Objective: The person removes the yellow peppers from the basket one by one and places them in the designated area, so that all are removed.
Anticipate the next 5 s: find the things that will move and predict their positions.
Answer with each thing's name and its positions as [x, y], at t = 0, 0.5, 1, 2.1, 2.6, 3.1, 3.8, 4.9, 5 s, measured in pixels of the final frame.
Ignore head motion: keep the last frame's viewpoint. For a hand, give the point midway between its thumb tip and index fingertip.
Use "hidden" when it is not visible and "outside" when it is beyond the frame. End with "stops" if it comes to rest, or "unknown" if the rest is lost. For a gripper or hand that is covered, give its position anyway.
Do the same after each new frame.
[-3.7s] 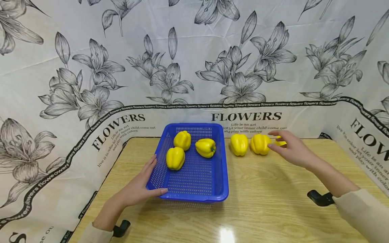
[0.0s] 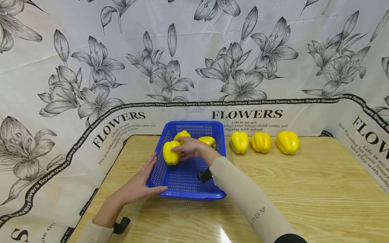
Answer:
yellow bell pepper: [172, 153] [171, 149] [178, 144] [193, 144] [202, 147] [213, 148] [234, 149] [245, 166] [245, 166]
right hand: [180, 145] [179, 142] [186, 136] [202, 136] [210, 140] [221, 140] [242, 142] [252, 158] [252, 158]

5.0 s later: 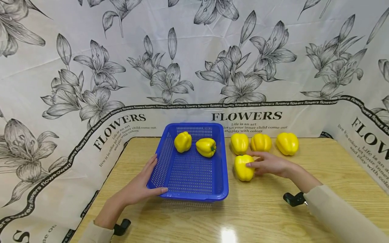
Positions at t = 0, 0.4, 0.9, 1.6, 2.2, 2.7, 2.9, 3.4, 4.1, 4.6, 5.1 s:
yellow bell pepper: [183, 142] [183, 142] [183, 142] [183, 142] [183, 142] [183, 142] [183, 142] [183, 142] [183, 142] [180, 144] [177, 148]
right hand: [252, 159] [252, 160] [251, 160] [258, 157] [254, 150] [234, 145] [223, 145] [198, 142] [192, 131] [186, 134] [184, 139]

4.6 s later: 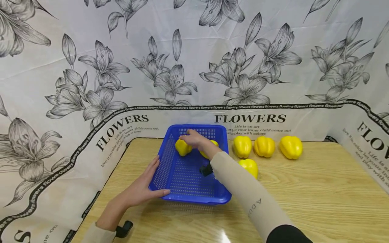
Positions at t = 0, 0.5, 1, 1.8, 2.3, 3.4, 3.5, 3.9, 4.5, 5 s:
yellow bell pepper: [184, 146] [180, 150] [179, 150] [176, 148] [173, 139] [192, 137] [195, 138] [210, 142] [228, 146] [241, 146]
right hand: [189, 135] [187, 140] [189, 143] [183, 141] [180, 133] [197, 130] [200, 132] [215, 136] [233, 139] [246, 139]

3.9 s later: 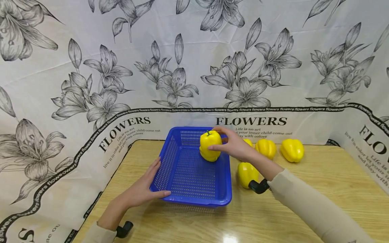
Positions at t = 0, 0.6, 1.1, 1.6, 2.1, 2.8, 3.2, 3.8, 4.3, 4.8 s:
yellow bell pepper: [211, 144] [229, 148] [241, 148] [254, 150] [267, 156] [274, 174] stops
right hand: [216, 138] [233, 140] [246, 141] [259, 142] [273, 149] [279, 170] [279, 169] [284, 164] [283, 155] [255, 148]

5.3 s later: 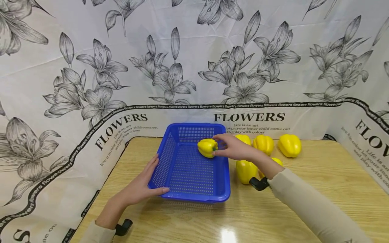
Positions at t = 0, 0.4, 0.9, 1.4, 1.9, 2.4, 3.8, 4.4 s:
yellow bell pepper: [207, 148] [206, 147] [204, 148] [203, 154] [195, 165] [191, 170] [190, 158] [198, 148]
right hand: [218, 145] [208, 146] [206, 148] [211, 153] [207, 166] [205, 167] [197, 153] [209, 141]

